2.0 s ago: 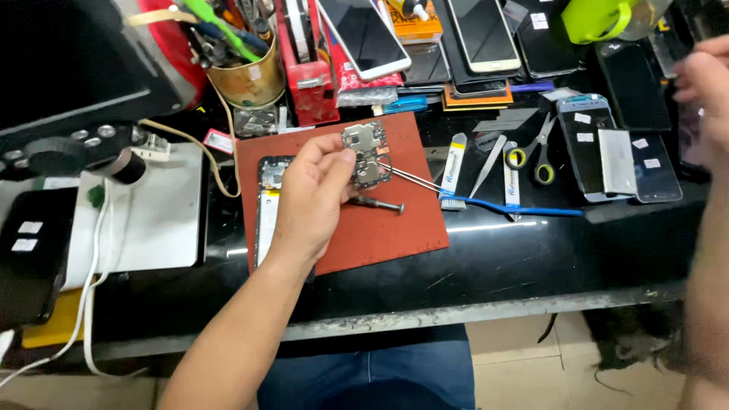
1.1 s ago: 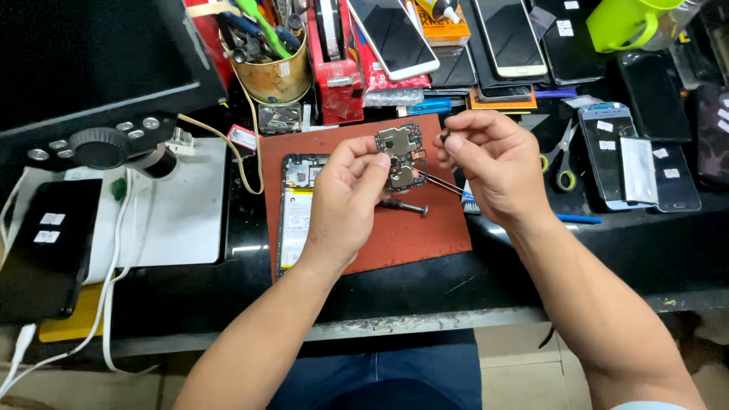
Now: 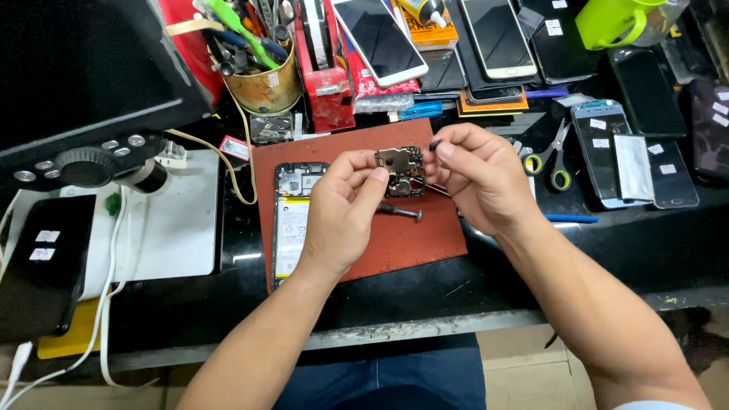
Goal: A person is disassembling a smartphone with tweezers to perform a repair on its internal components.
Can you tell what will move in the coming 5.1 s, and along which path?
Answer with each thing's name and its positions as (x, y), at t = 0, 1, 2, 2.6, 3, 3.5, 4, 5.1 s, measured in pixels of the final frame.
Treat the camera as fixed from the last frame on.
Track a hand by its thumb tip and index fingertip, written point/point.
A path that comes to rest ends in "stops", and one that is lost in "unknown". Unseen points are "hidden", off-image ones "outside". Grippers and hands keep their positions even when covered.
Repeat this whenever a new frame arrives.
small black camera module: (435, 145) (428, 158) (421, 151) hidden hidden hidden hidden hidden
left hand: (383, 172)/(386, 157) (385, 172)/(389, 160) (385, 172)/(385, 157) (390, 177)/(394, 163) (393, 182)/(397, 170) (388, 173)/(388, 162) (385, 173)/(375, 149) (383, 168)/(387, 152)
right hand: (441, 148)/(436, 141) (439, 158)/(430, 155) (427, 156)/(430, 148) (421, 165)/(422, 154) (421, 166)/(418, 160) (410, 178)/(413, 153) (422, 166)/(420, 162) (425, 164)/(421, 167)

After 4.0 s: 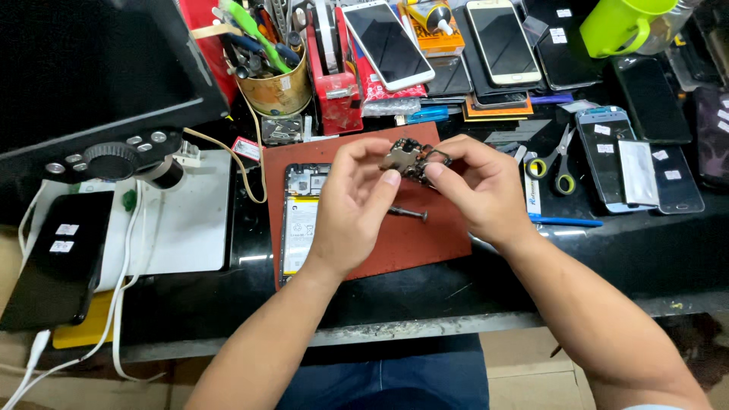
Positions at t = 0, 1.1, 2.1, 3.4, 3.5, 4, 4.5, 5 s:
phone motherboard with metal shields: (415, 161) (418, 165) (399, 180) (415, 154) (415, 154) (409, 158) (430, 134) (429, 134)
left hand: (394, 172)/(384, 150) (392, 168)/(396, 152) (397, 176)/(396, 170) (386, 168)/(394, 163) (388, 170)/(395, 168) (384, 169)/(388, 173) (380, 171)/(380, 151) (376, 164)/(387, 149)
right hand: (429, 167)/(427, 163) (432, 165)/(428, 168) (418, 177)/(415, 179) (438, 150)/(432, 148) (438, 152)/(432, 149) (430, 163)/(426, 157) (454, 136)/(445, 135) (452, 136)/(445, 134)

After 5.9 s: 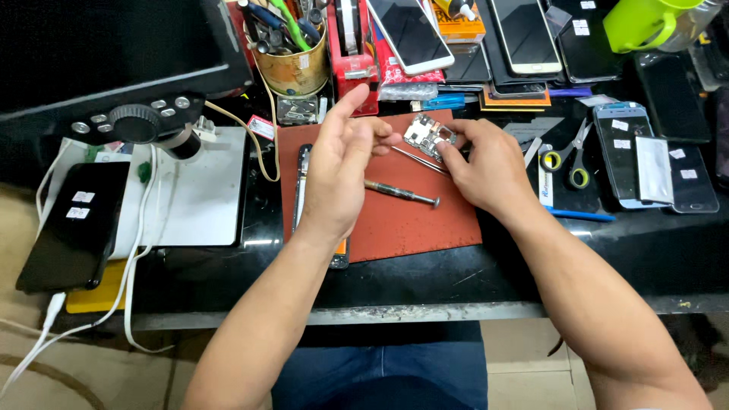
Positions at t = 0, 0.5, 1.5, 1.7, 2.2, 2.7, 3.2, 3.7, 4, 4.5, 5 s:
phone motherboard with metal shields: (431, 137) (430, 138) (426, 135) (426, 135) (426, 135) (426, 135) (426, 135) (432, 138) (430, 138) (437, 123) (437, 123)
left hand: (364, 125)/(362, 88) (358, 125)/(381, 99) (372, 133)/(374, 92) (395, 148)/(393, 98) (406, 155)/(387, 89) (422, 169)/(395, 98) (416, 155)/(379, 94) (397, 140)/(381, 98) (406, 145)/(395, 117) (378, 128)/(386, 100) (389, 139)/(380, 91)
right hand: (443, 145)/(447, 126) (443, 147)/(446, 126) (437, 151)/(420, 119) (441, 153)/(415, 146) (439, 151)/(422, 158) (445, 146)/(423, 149) (508, 92)/(473, 88) (436, 153)/(449, 132) (438, 150)/(451, 130) (451, 130)/(461, 116) (452, 128)/(462, 114)

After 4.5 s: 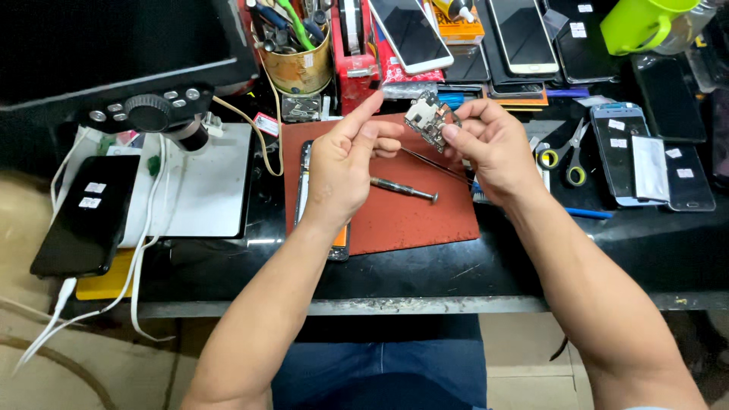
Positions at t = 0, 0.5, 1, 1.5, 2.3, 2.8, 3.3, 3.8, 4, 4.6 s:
phone motherboard with metal shields: (432, 121) (431, 120) (428, 122) (429, 122) (425, 137) stops
left hand: (375, 124)/(383, 98) (386, 136)/(377, 89) (397, 139)/(395, 110) (365, 120)/(363, 85) (398, 141)/(376, 92) (415, 165)/(395, 93) (472, 219)/(455, 143) (450, 206)/(423, 128) (468, 224)/(450, 145) (422, 190)/(392, 108)
right hand: (447, 129)/(457, 115) (447, 127)/(457, 113) (449, 127)/(460, 114) (450, 128)/(461, 114) (442, 139)/(449, 124) (444, 136)/(412, 118) (473, 125)/(434, 160) (464, 123)/(428, 164) (471, 120)/(436, 161) (451, 130)/(421, 149)

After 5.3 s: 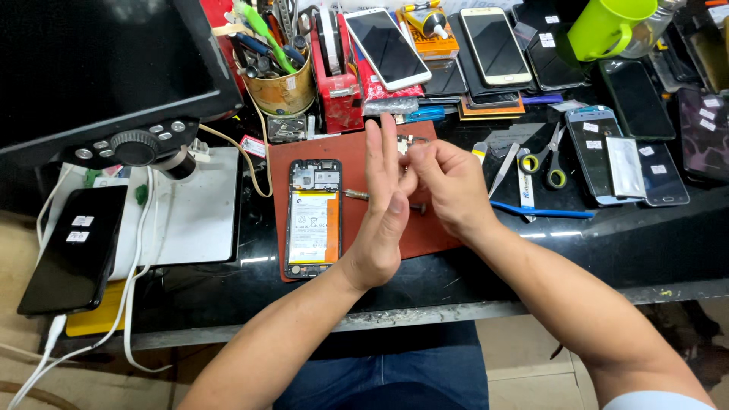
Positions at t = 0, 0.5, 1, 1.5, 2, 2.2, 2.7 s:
left hand: (403, 198)/(375, 125) (401, 202)/(371, 123) (421, 217)/(392, 132) (409, 210)/(384, 127) (406, 209)/(381, 123) (403, 206)/(381, 128) (402, 180)/(363, 116)
right hand: (422, 142)/(406, 173) (446, 131)/(408, 168) (454, 124)/(410, 162) (441, 131)/(408, 161) (435, 132)/(406, 166) (445, 126)/(411, 168) (463, 108)/(431, 137)

